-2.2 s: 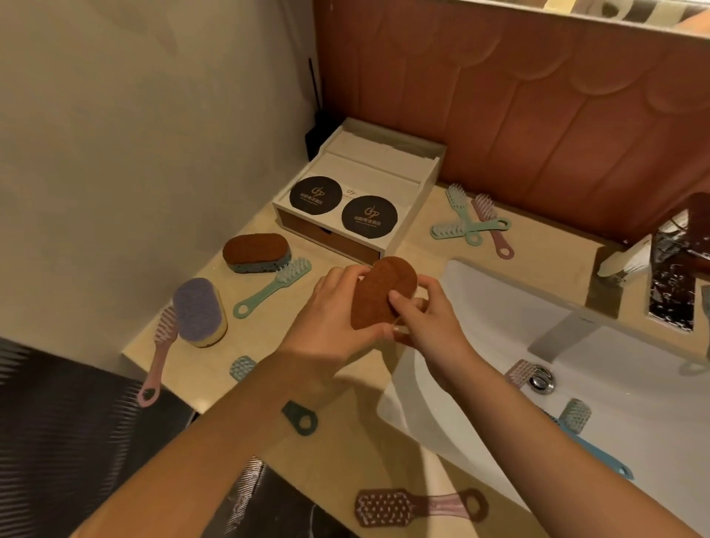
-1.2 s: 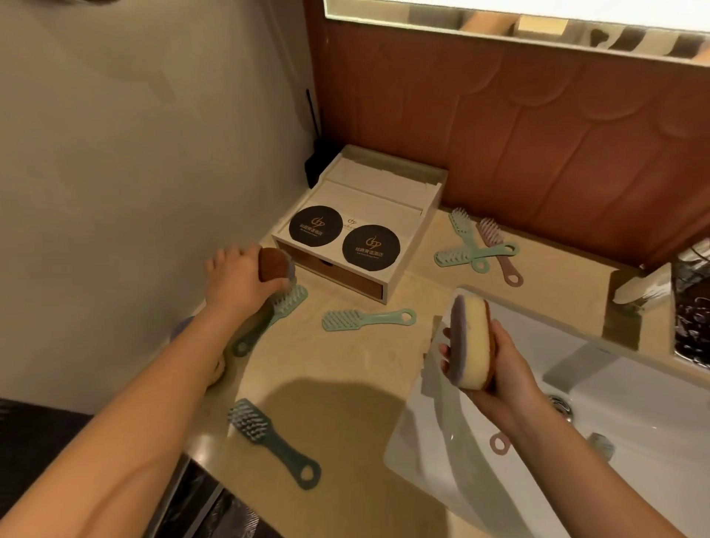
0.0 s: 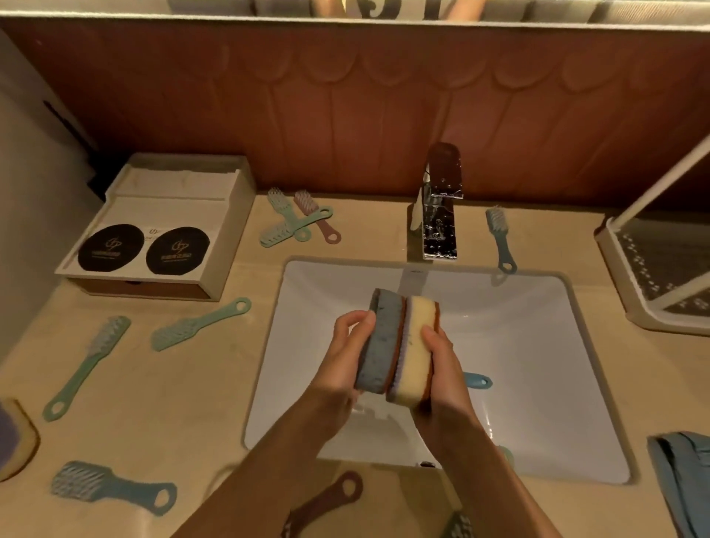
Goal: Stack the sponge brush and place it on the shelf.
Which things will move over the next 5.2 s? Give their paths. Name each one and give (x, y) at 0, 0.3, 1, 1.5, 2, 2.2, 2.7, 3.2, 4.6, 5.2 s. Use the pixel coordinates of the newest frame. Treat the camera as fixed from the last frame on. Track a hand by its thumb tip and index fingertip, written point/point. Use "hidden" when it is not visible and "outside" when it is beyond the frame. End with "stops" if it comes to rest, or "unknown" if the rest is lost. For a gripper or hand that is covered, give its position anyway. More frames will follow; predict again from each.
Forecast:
yellow sponge with brown and purple faces: (415, 351) (417, 348) (372, 350) (335, 371) (324, 354) (332, 362) (414, 367) (577, 363) outside outside
blue sponge with brown face: (382, 341) (382, 347) (342, 335) (321, 331) (308, 313) (308, 309) (405, 303) (596, 318) outside outside
left hand: (377, 317)/(383, 314) (391, 334)/(383, 315) (368, 346)/(352, 285) (331, 331)/(327, 299) (324, 292)/(318, 291) (334, 281)/(334, 303) (415, 291)/(419, 320) (527, 282)/(521, 296) outside outside
right hand: (416, 323)/(407, 310) (422, 318)/(404, 314) (375, 317)/(368, 303) (342, 299)/(341, 296) (335, 286)/(331, 294) (340, 278)/(315, 307) (425, 293)/(395, 326) (584, 298)/(545, 297) outside outside

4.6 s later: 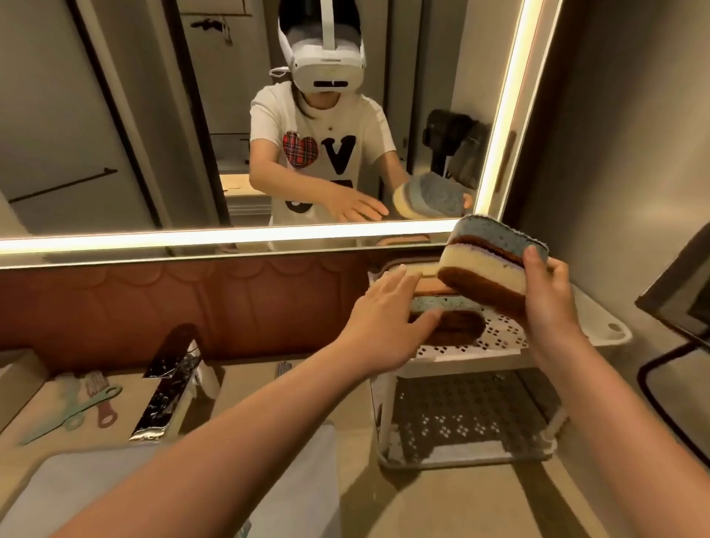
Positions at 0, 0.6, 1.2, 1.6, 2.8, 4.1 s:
yellow sponge with brown and purple faces: (485, 280) (523, 295) (509, 310) stops
blue sponge with brown face: (498, 241) (513, 263) (498, 283) stops
left hand: (442, 305)/(426, 265) (447, 309)/(445, 263) (451, 311)/(449, 271) (450, 305)/(430, 268) (197, 434)/(210, 427) outside
right hand: (528, 244)/(524, 253) (539, 256)/(532, 269) (522, 265)/(519, 287) (517, 268)/(524, 269) (237, 402)/(239, 403) outside

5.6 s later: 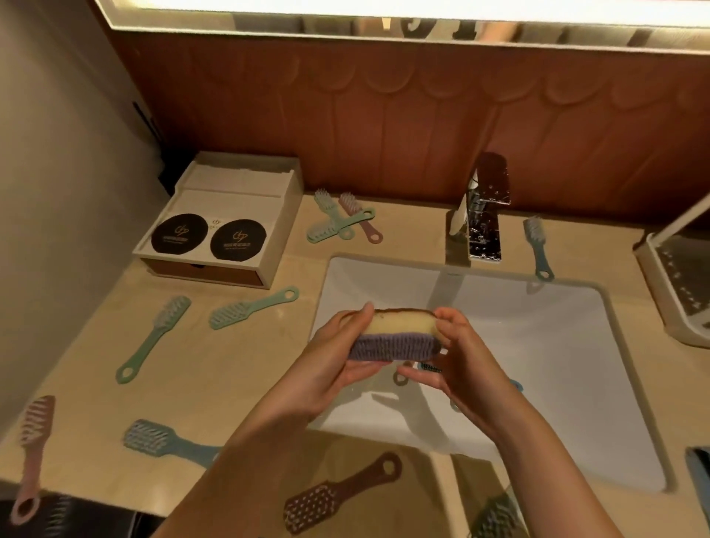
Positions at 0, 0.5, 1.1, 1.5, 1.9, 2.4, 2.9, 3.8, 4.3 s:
yellow sponge with purple and brown faces: (395, 335) (412, 340) (490, 361) (573, 342) (628, 308) outside outside outside outside
left hand: (373, 307)/(383, 319) (415, 318)/(410, 313) (491, 300)/(487, 328) (591, 285)/(583, 318) outside/(672, 253) outside outside outside outside
right hand: (428, 322)/(419, 320) (418, 306)/(405, 322) (489, 313)/(483, 339) (592, 304)/(575, 323) (691, 307)/(648, 303) outside outside outside outside

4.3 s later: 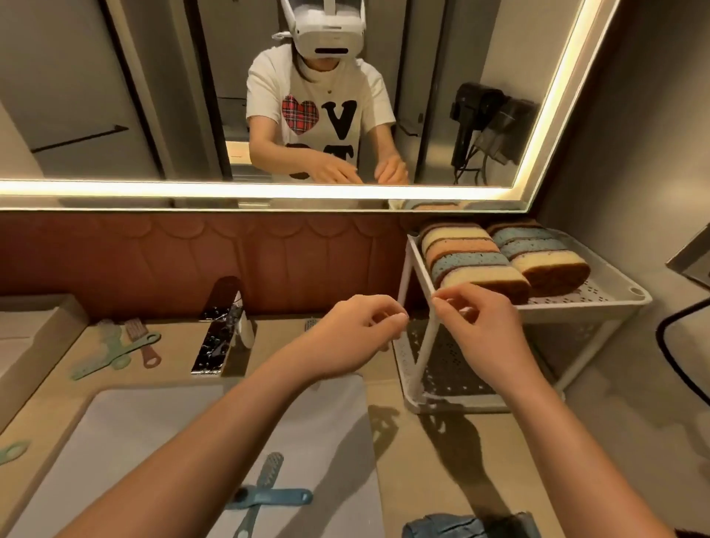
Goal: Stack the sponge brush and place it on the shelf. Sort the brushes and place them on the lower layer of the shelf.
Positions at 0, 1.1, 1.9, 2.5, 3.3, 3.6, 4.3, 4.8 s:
wide pink brush: hidden outside outside outside (356, 427) (369, 436) (401, 432) (455, 404)
wide mint green brush: hidden outside outside (199, 529) (446, 409) (446, 398) stops
left hand: (408, 309)/(416, 316) outside outside (92, 535)/(99, 527) (317, 424)/(320, 420) (329, 434)/(330, 431) (363, 430)/(366, 429) (418, 383)/(405, 372)
right hand: (432, 293)/(426, 294) outside outside (205, 487)/(204, 492) (448, 404)/(444, 397) (442, 386)/(445, 388) (439, 388)/(428, 385) (455, 407)/(451, 396)

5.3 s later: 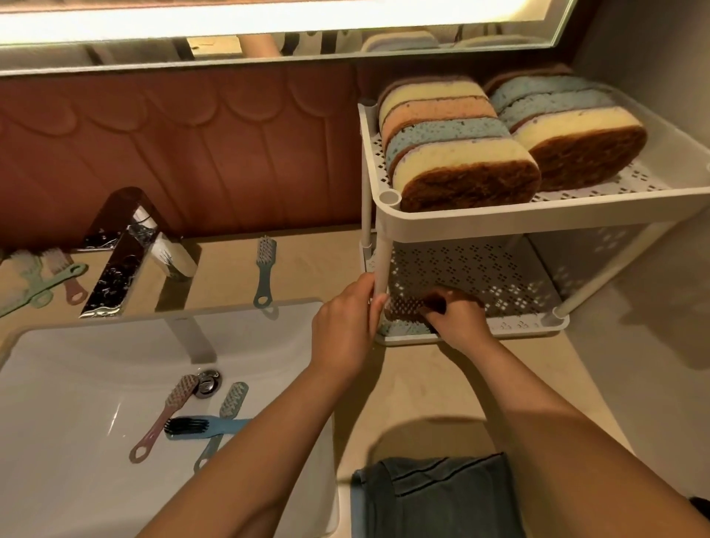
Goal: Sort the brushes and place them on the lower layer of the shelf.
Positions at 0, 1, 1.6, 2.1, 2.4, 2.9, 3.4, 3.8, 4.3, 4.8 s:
narrow pink brush: (164, 417) (164, 417) (161, 410) (170, 410) (173, 407) (155, 423) (116, 431) (123, 416) (199, 385) (262, 367)
gray-teal brush with white bristles: (223, 423) (223, 423) (223, 423) (232, 422) (240, 415) (245, 420) (223, 382) (191, 390) (313, 388) (423, 321)
left hand: (387, 287)/(381, 276) (251, 401)/(253, 408) (130, 454)/(138, 451) (138, 447)/(141, 432) (147, 435)/(142, 421) (123, 451)/(119, 452) (107, 448)/(115, 445) (109, 447)/(123, 439) (189, 404)/(202, 402) (262, 368)/(280, 373)
right hand: (422, 308)/(420, 297) (290, 395)/(277, 396) (182, 442)/(191, 421) (200, 400)/(211, 396) (225, 399)/(243, 375) (226, 405)/(245, 389) (206, 377)/(227, 360) (171, 388)/(186, 357) (292, 392)/(301, 369) (410, 318)/(414, 303)

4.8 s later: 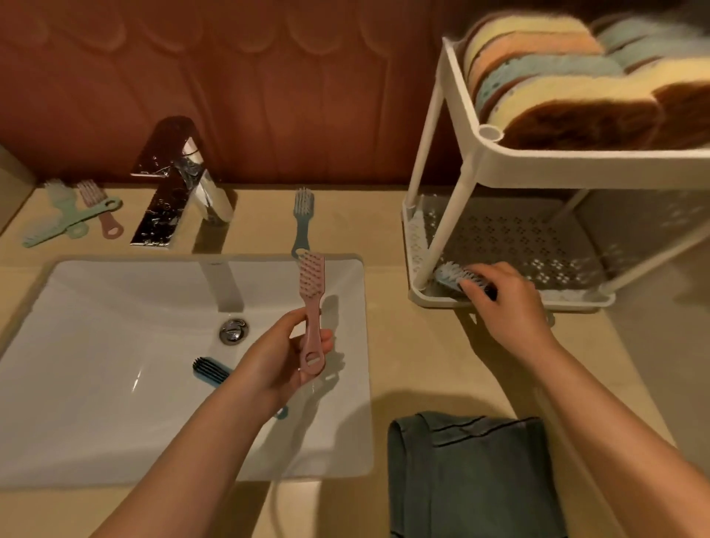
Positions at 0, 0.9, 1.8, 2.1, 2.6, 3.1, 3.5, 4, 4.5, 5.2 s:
narrow pink brush: (312, 311) (327, 310) (467, 296) (495, 284) (439, 242) (445, 247) (462, 243) (462, 243) hidden hidden
gray-teal brush with white bristles: (472, 283) (462, 257) (464, 254) (464, 254) (464, 254) (464, 254) (464, 254) (464, 254) hidden hidden
narrow teal brush: (302, 221) (302, 221) (302, 221) (302, 221) (302, 221) (302, 221) (302, 221) (302, 221) (303, 221) (285, 238)
narrow mint green brush: (72, 221) (72, 221) (72, 221) (72, 221) (72, 221) (72, 221) (72, 221) (72, 221) (86, 220) (106, 239)
left hand: (313, 311)/(330, 318) (333, 306)/(346, 312) (442, 274)/(429, 253) (451, 245)/(441, 242) (455, 245)/(444, 237) (453, 245)/(443, 234) (413, 251)/(418, 230) (192, 295)/(209, 299) (63, 234)/(59, 227) (53, 254)/(33, 245)
right hand: (462, 278)/(464, 264) (452, 256)/(444, 240) (497, 266)/(498, 246) (507, 238)/(512, 226) (449, 226)/(441, 224) (464, 242)/(459, 240) (432, 294)/(429, 303) (293, 280)/(296, 250) (279, 255)/(290, 244) (269, 261)/(285, 257)

